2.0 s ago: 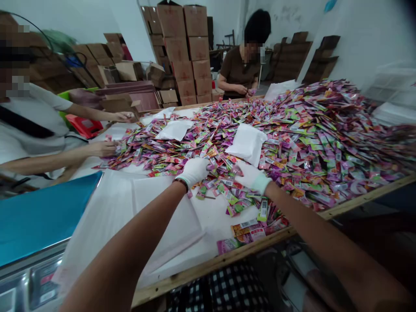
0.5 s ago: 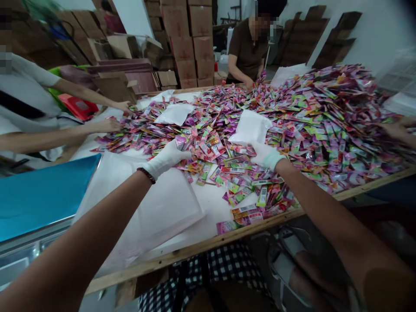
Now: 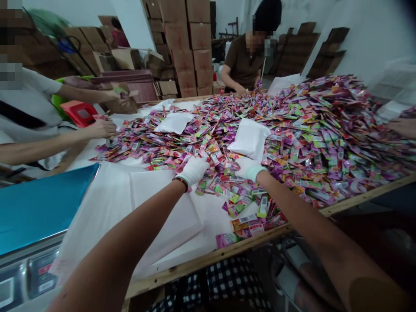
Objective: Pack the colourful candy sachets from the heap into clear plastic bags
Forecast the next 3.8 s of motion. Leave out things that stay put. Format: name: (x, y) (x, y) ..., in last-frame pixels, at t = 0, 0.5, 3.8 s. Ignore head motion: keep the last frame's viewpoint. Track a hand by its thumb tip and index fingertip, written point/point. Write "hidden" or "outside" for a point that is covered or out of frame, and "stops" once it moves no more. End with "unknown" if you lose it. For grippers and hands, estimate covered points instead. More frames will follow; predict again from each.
handful of colourful candy sachets: (216, 161) (215, 163) (216, 202)
left hand: (204, 168)/(206, 168) (203, 172)/(204, 169) (212, 201)/(215, 195)
right hand: (234, 171)/(235, 165) (238, 173)/(236, 162) (213, 208)/(208, 205)

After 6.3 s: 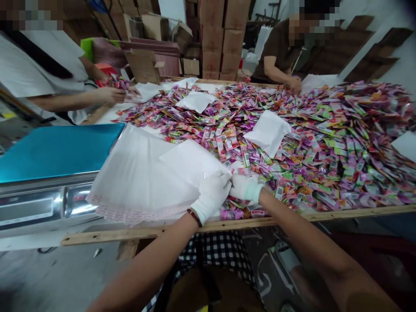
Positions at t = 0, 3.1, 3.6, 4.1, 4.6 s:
white plastic bag: (195, 166) (234, 201) (225, 209) (226, 218) (230, 217)
left hand: (227, 181)/(228, 180) (233, 241)/(224, 238) (220, 254)/(216, 269) (209, 243)/(206, 256) (208, 243)/(204, 256)
right hand: (224, 191)/(226, 187) (244, 240)/(238, 227) (235, 250)/(232, 244) (206, 200)/(205, 183) (228, 261)/(228, 263)

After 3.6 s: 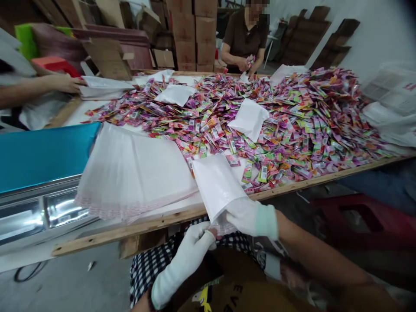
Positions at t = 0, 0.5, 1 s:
white plastic bag: (218, 186) (220, 197) (222, 192)
left hand: (218, 227)/(216, 241) (208, 222)/(206, 234) (206, 221)/(204, 233)
right hand: (230, 220)/(228, 217) (199, 187)/(196, 172) (226, 229)/(226, 231)

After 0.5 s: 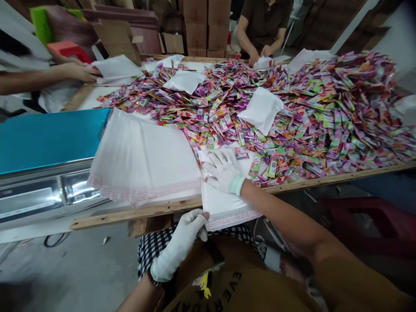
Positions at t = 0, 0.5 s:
right hand: (205, 178)/(202, 163) (230, 220)/(230, 222)

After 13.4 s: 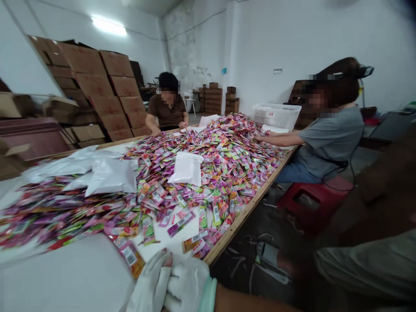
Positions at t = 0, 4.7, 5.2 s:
left hand: (165, 276)/(170, 258) (179, 235)/(169, 229) (178, 236)/(169, 228)
right hand: (156, 307)/(165, 287) (204, 199)/(206, 192) (204, 198)/(206, 191)

